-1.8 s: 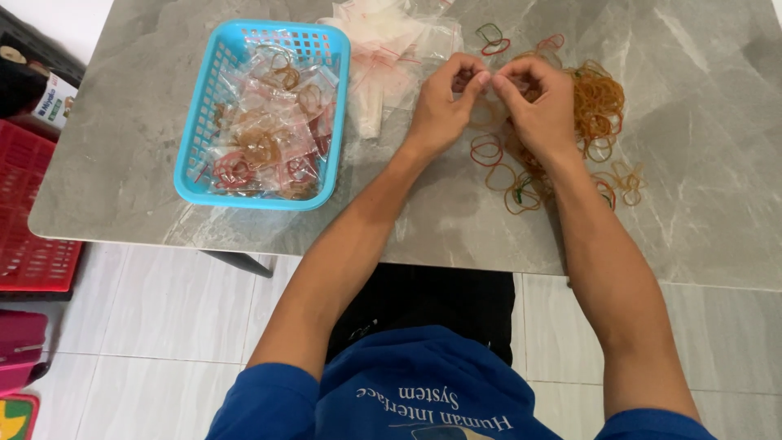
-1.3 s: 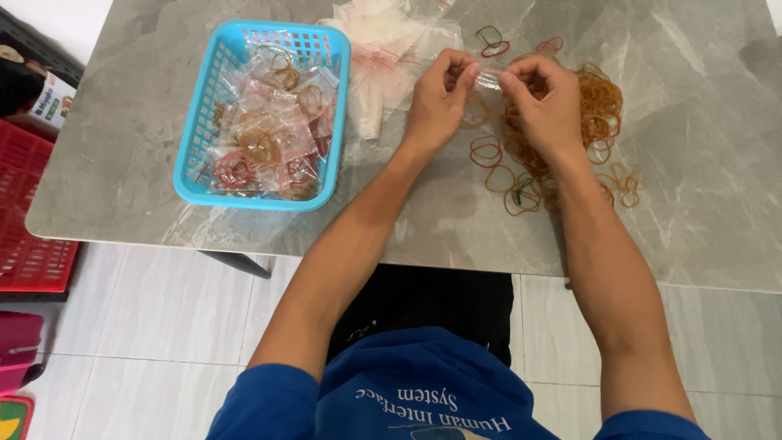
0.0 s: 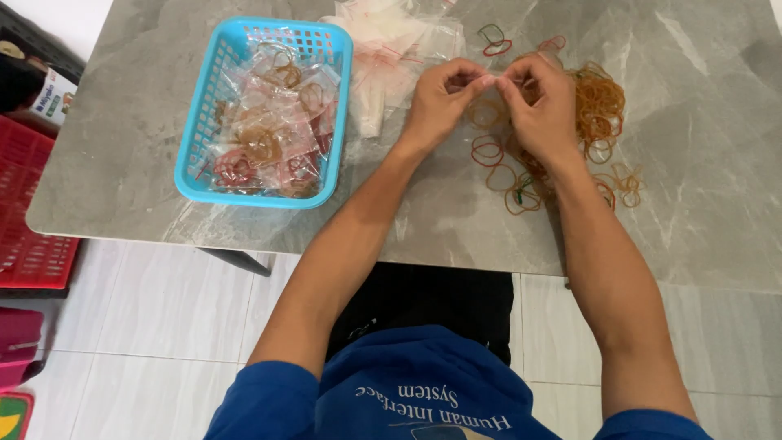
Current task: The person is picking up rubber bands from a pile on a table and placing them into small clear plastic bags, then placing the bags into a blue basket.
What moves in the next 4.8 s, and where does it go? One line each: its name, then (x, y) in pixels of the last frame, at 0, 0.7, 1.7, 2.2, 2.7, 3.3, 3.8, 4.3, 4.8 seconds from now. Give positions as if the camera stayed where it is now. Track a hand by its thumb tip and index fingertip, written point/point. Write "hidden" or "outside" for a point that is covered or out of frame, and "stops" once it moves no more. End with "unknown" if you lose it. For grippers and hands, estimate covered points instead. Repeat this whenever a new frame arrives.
small clear bag of tan rubber bands: (486, 103) (483, 89) (353, 93) (298, 95) (277, 78) stops
small clear zip bag: hidden hidden hidden hidden (443, 30) (446, 3) (505, 35) (508, 62) (515, 61)
left hand: (492, 78)/(490, 82) (476, 73)/(474, 75) (312, 73)/(321, 55) (274, 110)/(287, 106) (421, 27)/(428, 21) (450, 26)/(451, 29) (486, 61)/(490, 46) (496, 79)/(504, 59) (500, 87)/(514, 38)
right hand: (499, 78)/(506, 86) (477, 87)/(475, 84) (469, 110)/(472, 106) (469, 111)/(472, 104) (471, 109)/(474, 101) (471, 113)/(473, 108) (503, 67)/(505, 64) (507, 72)/(507, 68) (527, 57)/(520, 56)

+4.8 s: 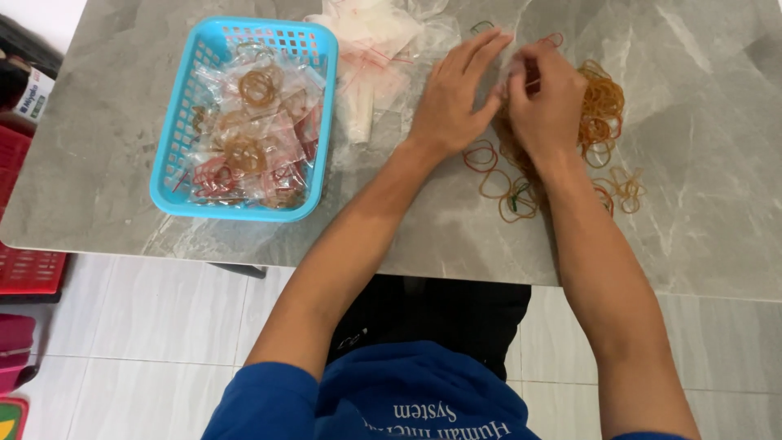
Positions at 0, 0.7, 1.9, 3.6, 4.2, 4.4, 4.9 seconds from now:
small clear zip bag: (511, 67) (514, 68) (473, 67) (461, 71) (460, 59) (479, 71) (505, 78)
pile of tan rubber bands: (582, 116) (582, 116) (553, 127) hidden (490, 64) (505, 79) (554, 119)
left hand: (494, 93)/(510, 43) (505, 78)/(509, 46) (477, 61)/(475, 67) (440, 53)/(454, 61) (442, 49)/(456, 64) (465, 59)/(478, 67) (491, 66)/(493, 89)
right hand: (523, 63)/(516, 62) (539, 50)/(537, 50) (553, 105)/(544, 83) unknown

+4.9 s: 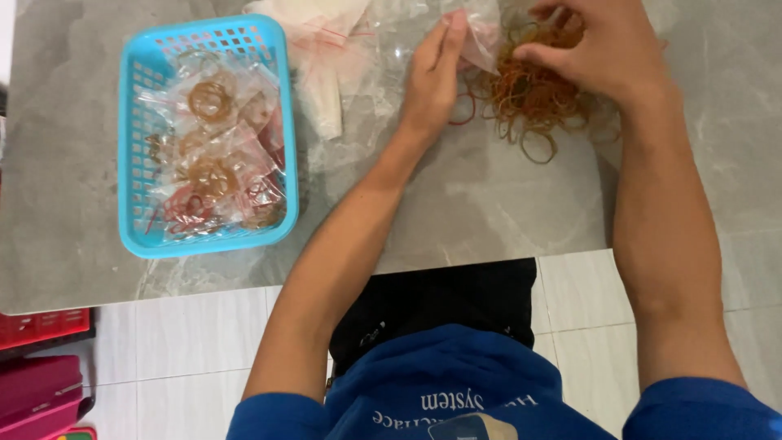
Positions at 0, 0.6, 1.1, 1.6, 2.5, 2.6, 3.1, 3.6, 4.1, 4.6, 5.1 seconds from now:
small clear zip bag: (478, 34) (478, 34) (558, 82) (499, 39) (433, 15) (430, 17) (461, 26) (472, 32) (506, 43) stops
pile of tan rubber bands: (538, 83) (566, 88) (566, 88) (558, 87) (532, 92) stops
left hand: (458, 23)/(467, 48) (461, 25)/(483, 34) (541, 85)/(559, 48) (473, 38)/(494, 8) (427, 13)/outside (417, 11)/outside (473, 30)/(460, 2) (468, 53)/(464, 15) (497, 55)/(507, 22) (501, 66)/(525, 37) (497, 61)/(505, 29)
right hand: (519, 48)/(542, 16) (613, 9)/(638, 30) (569, 7)/(586, 28) (503, 84)/(513, 62) (566, 18)/(569, 23) (571, 29)/(575, 31) (566, 78)/(581, 90) (603, 5)/(620, 37) (525, 27)/(532, 31) (490, 72)/(525, 104) (507, 33)/(509, 45)

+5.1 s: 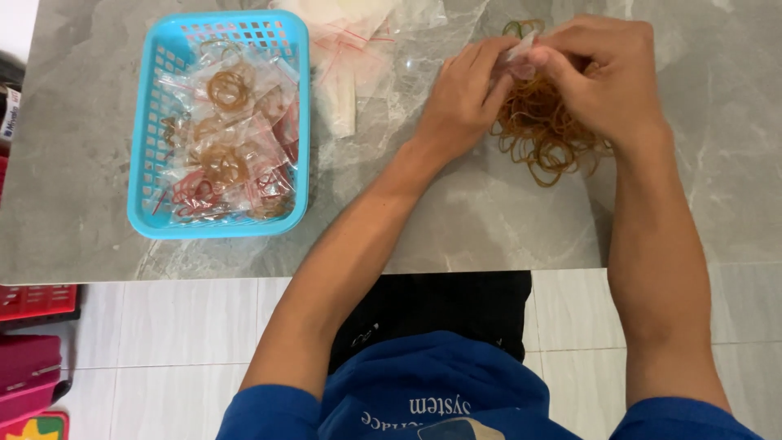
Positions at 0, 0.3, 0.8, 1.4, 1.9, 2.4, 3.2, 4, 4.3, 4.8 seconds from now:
small clear zip bag: (518, 59) (525, 69) (520, 58) (478, 25) (467, 18) (488, 30) (528, 70) (500, 53) (509, 55) (515, 53)
red rubber band: (469, 122) (469, 122) (469, 122) (469, 122) (474, 119) (533, 23) hidden hidden hidden hidden
left hand: (508, 76)/(518, 47) (511, 80)/(531, 64) (512, 73)/(518, 51) (481, 40)/(482, 30) (471, 32)/(471, 27) (485, 48)/(487, 29) (524, 83)/(535, 60) (507, 62)/(509, 48) (509, 80)/(513, 42) (509, 83)/(512, 45)
right hand: (522, 50)/(522, 62) (495, 82)/(538, 121) (536, 43)/(527, 67) (509, 67)/(517, 70) (471, 118)/(478, 108) (551, 31)/(548, 32) (507, 77)/(530, 115) (526, 45)/(515, 42) (491, 76)/(501, 85) (487, 79)/(508, 80)

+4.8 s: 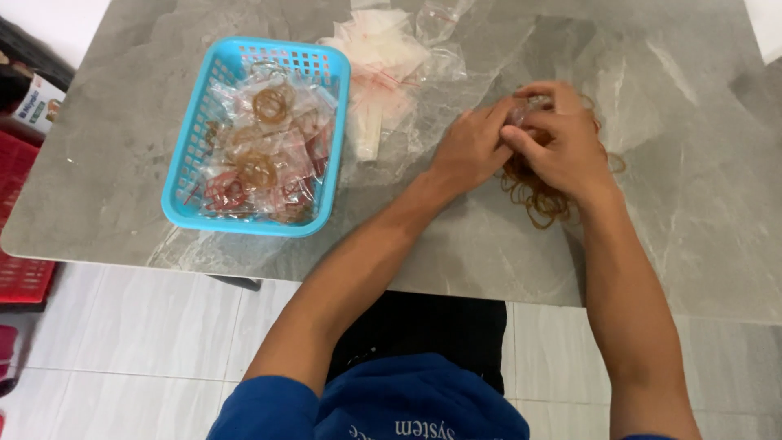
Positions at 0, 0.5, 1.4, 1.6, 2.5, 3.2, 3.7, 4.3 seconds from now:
small clear zip bag: (525, 114) (533, 113) (529, 110) (527, 115) (519, 106) (507, 100) (508, 103) (521, 113)
left hand: (517, 137)/(523, 107) (535, 135)/(522, 113) (512, 131)/(518, 107) (524, 131)/(527, 114) (523, 119)/(523, 109) (513, 108)/(504, 123) (519, 112)/(515, 110) (525, 125)/(519, 110)
right hand: (500, 131)/(518, 134) (549, 96)/(549, 112) (542, 107)/(515, 125) (529, 111)/(515, 136) (614, 77)/(563, 82) (568, 111)/(583, 136) (589, 90)/(598, 94) (540, 107)/(548, 102)

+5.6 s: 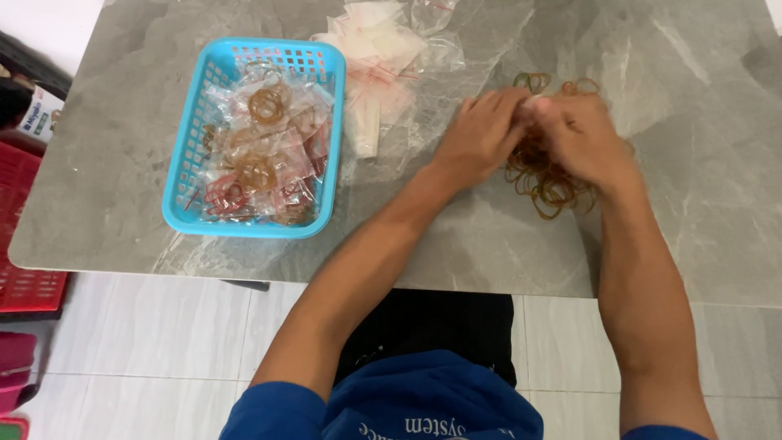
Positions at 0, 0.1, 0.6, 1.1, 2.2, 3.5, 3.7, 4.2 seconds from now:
pile of tan rubber bands: (552, 156) (552, 156) (552, 156) (552, 156) (552, 156) (552, 156) (563, 143) (563, 142)
right hand: (538, 99)/(541, 135) (533, 101)/(538, 146) (604, 125)/(611, 145) (626, 119)/(619, 121) (523, 137)/(524, 145) (631, 57)/(597, 74) (594, 71)/(564, 93) (598, 73)/(604, 58)

